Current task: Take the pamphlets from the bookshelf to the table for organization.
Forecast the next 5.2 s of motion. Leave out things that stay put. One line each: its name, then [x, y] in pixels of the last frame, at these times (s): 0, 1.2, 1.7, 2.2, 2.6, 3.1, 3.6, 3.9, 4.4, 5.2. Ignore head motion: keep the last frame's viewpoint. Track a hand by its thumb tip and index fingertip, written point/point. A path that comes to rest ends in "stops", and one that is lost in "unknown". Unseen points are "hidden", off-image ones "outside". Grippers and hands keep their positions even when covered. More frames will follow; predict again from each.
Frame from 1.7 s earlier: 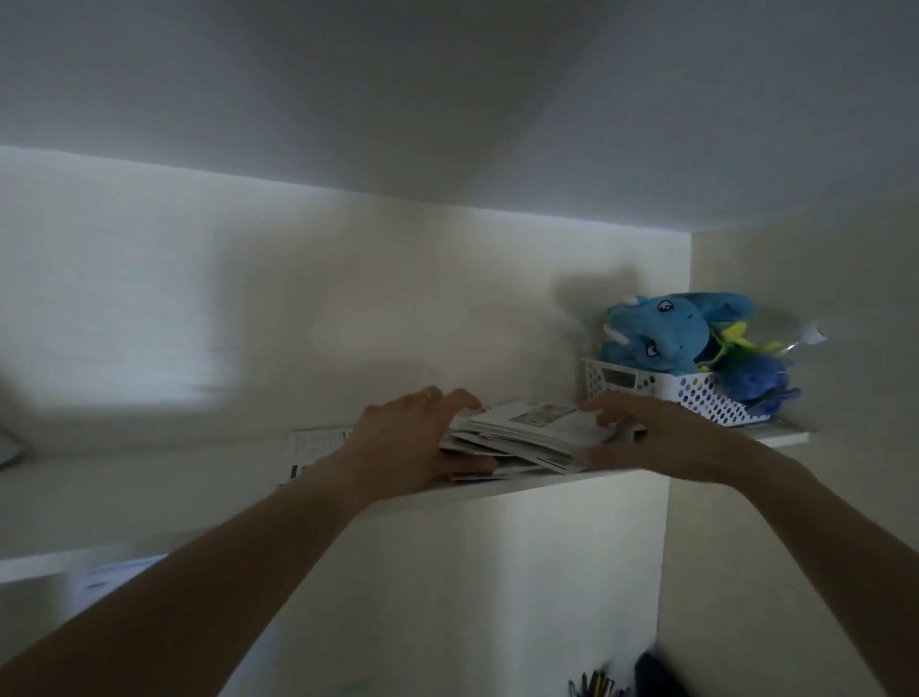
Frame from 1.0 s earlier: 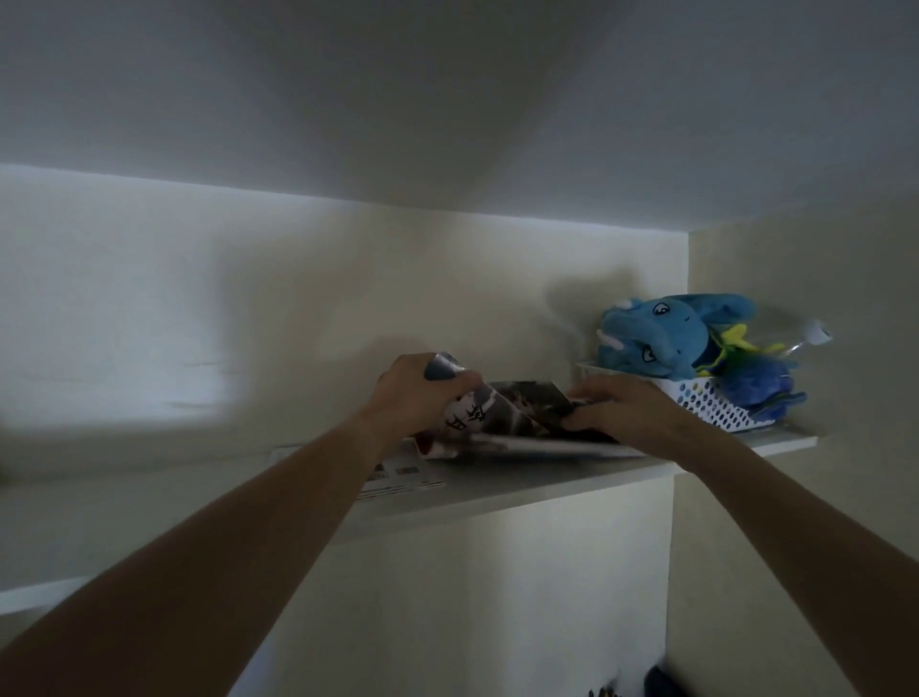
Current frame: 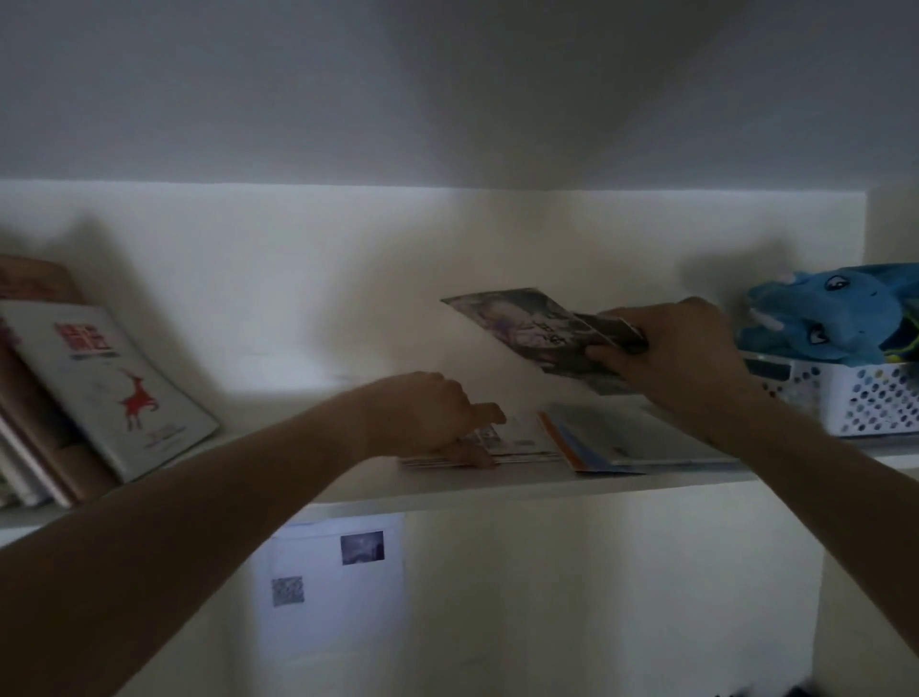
stack of small illustrated pamphlets: [543, 335] [350, 366] [373, 351] [370, 373] [363, 370] [374, 379] outside outside outside outside
left hand: [493, 458]/[505, 406] [304, 384]/[270, 345] [324, 384]/[276, 331] [359, 387]/[348, 346] [360, 390]/[336, 346] [359, 407]/[323, 354] outside outside outside outside
right hand: [590, 340]/[584, 324] [371, 368]/[379, 360] [398, 365]/[421, 356] [397, 365]/[412, 377] [382, 371]/[394, 367] [401, 402]/[418, 374] outside outside outside outside

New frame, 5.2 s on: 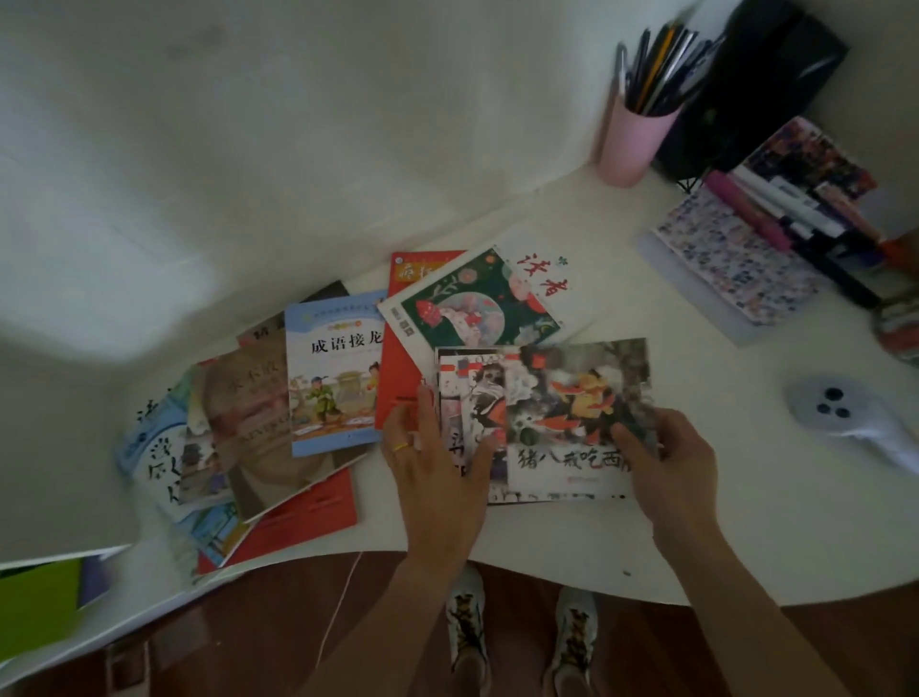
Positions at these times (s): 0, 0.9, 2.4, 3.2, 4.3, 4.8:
stack of small illustrated pamphlets: [553, 421] [618, 456] [629, 450] [581, 403] [619, 375] [644, 372]
left hand: [488, 430]/[427, 386] [541, 465]/[533, 415] [531, 490]/[571, 425] [504, 503]/[506, 430] [488, 503]/[466, 442] [491, 502]/[482, 436]
right hand: [617, 426]/[630, 419] [692, 460]/[705, 441] [700, 463]/[701, 416] [614, 367]/[599, 347] [677, 338]/[658, 314] [716, 340]/[706, 338]

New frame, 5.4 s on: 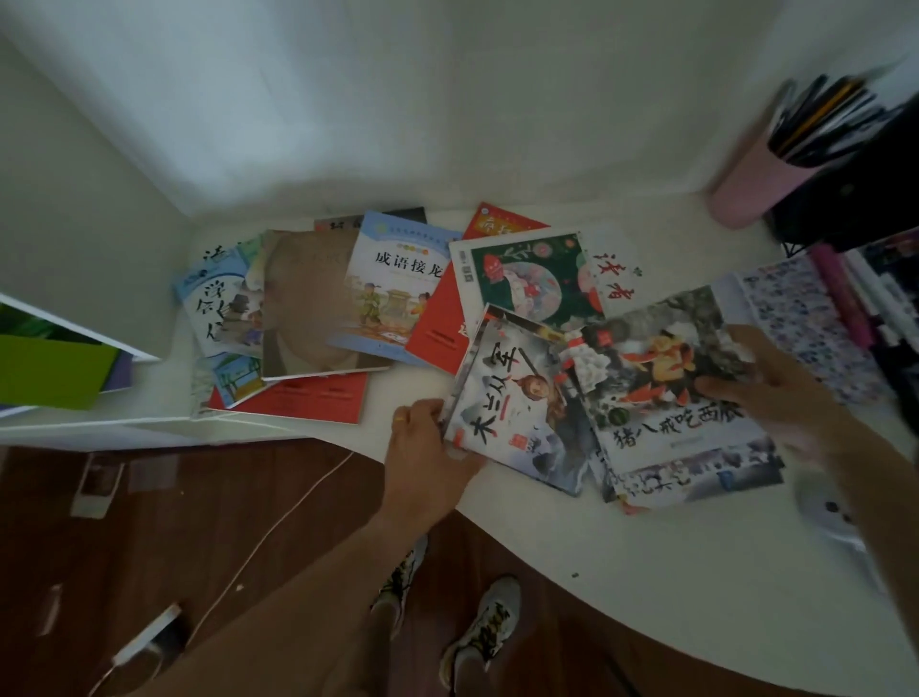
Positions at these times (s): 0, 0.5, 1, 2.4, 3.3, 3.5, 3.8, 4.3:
stack of small illustrated pamphlets: [632, 395] [587, 388] [629, 397] [601, 395] [648, 438] [672, 432] [712, 444] [695, 454]
left hand: [482, 458]/[441, 408] [504, 377]/[466, 363] [510, 371]/[475, 352] [517, 396]/[516, 371] [554, 389]/[562, 415] [577, 409]/[582, 402] [555, 359]/[570, 376] [574, 429]/[579, 407]
right hand: [695, 381]/[695, 345] [622, 375]/[612, 347] [693, 402]/[687, 384] [645, 396]/[648, 368] [691, 461]/[681, 446] [707, 455]/[711, 422] [772, 476]/[740, 464] [748, 484]/[728, 459]

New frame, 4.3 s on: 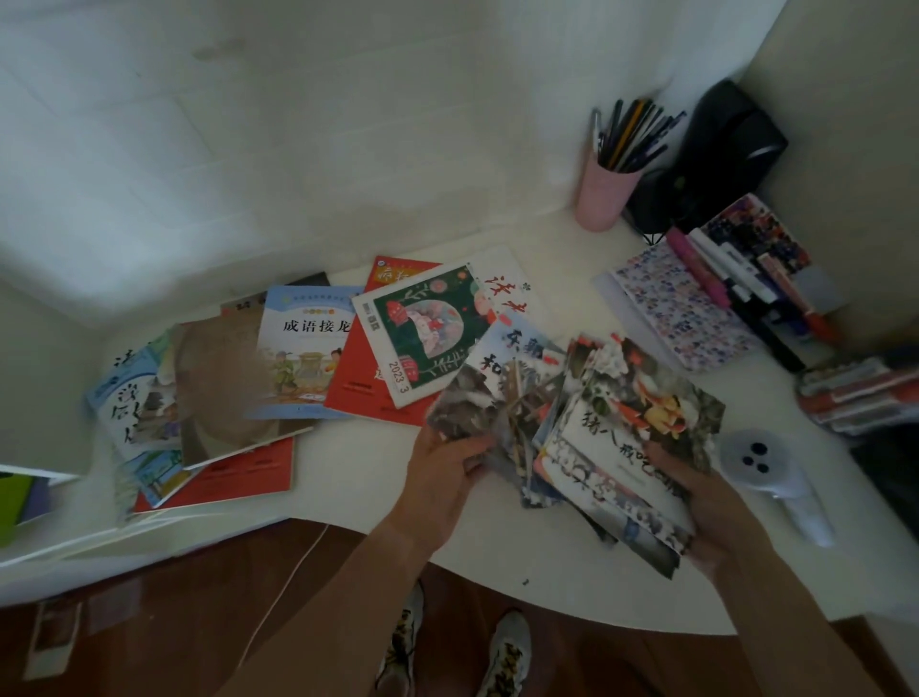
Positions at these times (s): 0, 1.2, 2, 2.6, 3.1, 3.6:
stack of small illustrated pamphlets: [596, 435] [580, 443] [589, 464] [668, 414] [638, 454] [640, 471]
left hand: [487, 441]/[487, 419] [415, 410]/[411, 435] [473, 474]/[477, 458] [587, 455]/[575, 402] [574, 474]/[566, 415] [597, 486]/[573, 404]
right hand: [644, 451]/[631, 433] [629, 462]/[631, 441] [622, 483]/[632, 456] [672, 447]/[725, 380] [654, 483]/[678, 444] [663, 513]/[674, 439]

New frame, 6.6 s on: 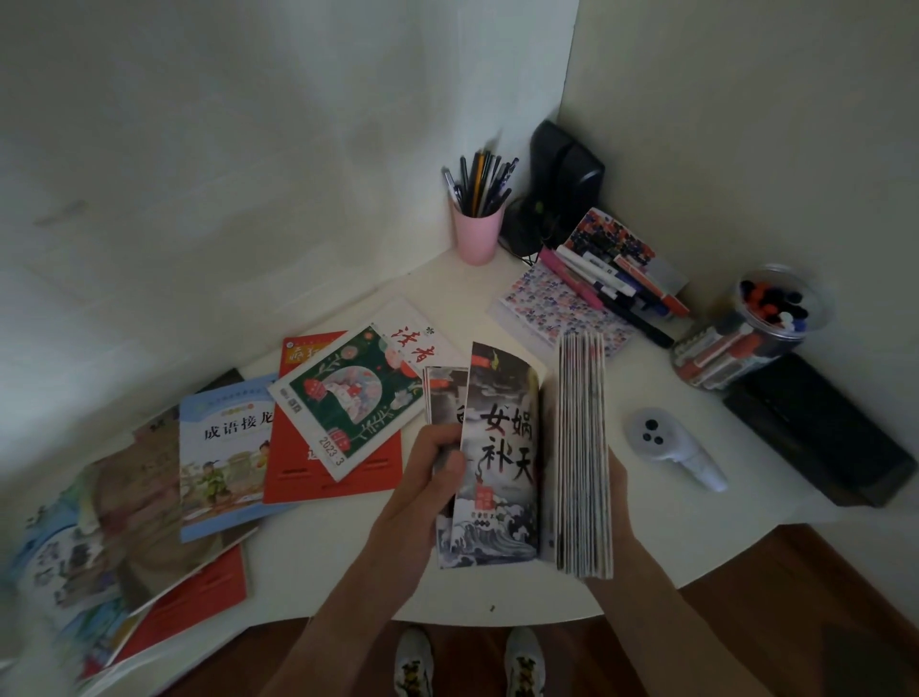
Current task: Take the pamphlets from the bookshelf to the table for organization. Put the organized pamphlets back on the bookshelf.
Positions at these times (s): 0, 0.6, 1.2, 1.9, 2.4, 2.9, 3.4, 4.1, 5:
stack of small illustrated pamphlets: [538, 457] [510, 457] [492, 438] [490, 448] [520, 465] [533, 475] [549, 503] hidden hidden
left hand: [463, 452]/[483, 452] [466, 452]/[476, 437] [386, 434]/[394, 427] [425, 447]/[409, 378] [483, 495]/[469, 446] [517, 490]/[488, 468] [293, 528]/[269, 512] unknown
right hand: [538, 423]/[526, 427] [560, 422]/[513, 430] [589, 431]/[554, 428] [526, 440]/[517, 423] [544, 488]/[556, 448] [543, 494]/[564, 475] [411, 484]/[434, 434] unknown

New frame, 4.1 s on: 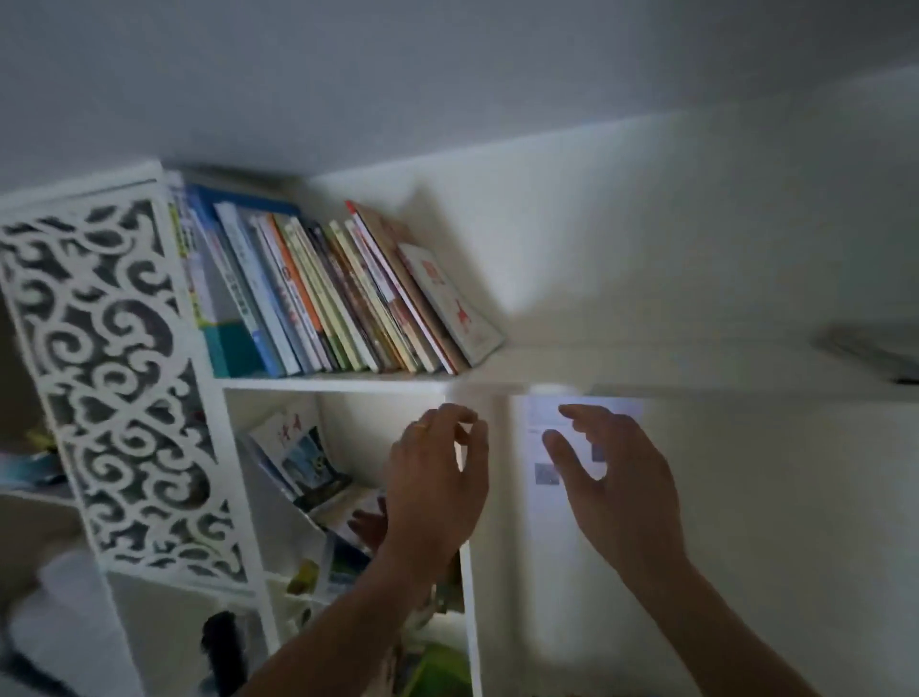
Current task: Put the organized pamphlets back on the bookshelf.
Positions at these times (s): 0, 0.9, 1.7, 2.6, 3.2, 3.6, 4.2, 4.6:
bunch of thin white magazines: [876, 352] [876, 352] outside [453, 257] [382, 276] [382, 283] [366, 247] [348, 247]
left hand: [479, 423]/[478, 424] [710, 332]/[698, 297] outside/[895, 346] [492, 329]/[462, 284] [443, 334]/[402, 273] [432, 334]/[393, 275] [428, 349]/[401, 294] [413, 317]/[394, 271]
right hand: [553, 435]/[561, 413] [719, 334]/[729, 286] outside [452, 292]/[458, 273] [431, 332]/[433, 299] [436, 338]/[438, 308] [453, 297]/[449, 249] [421, 318]/[430, 257]

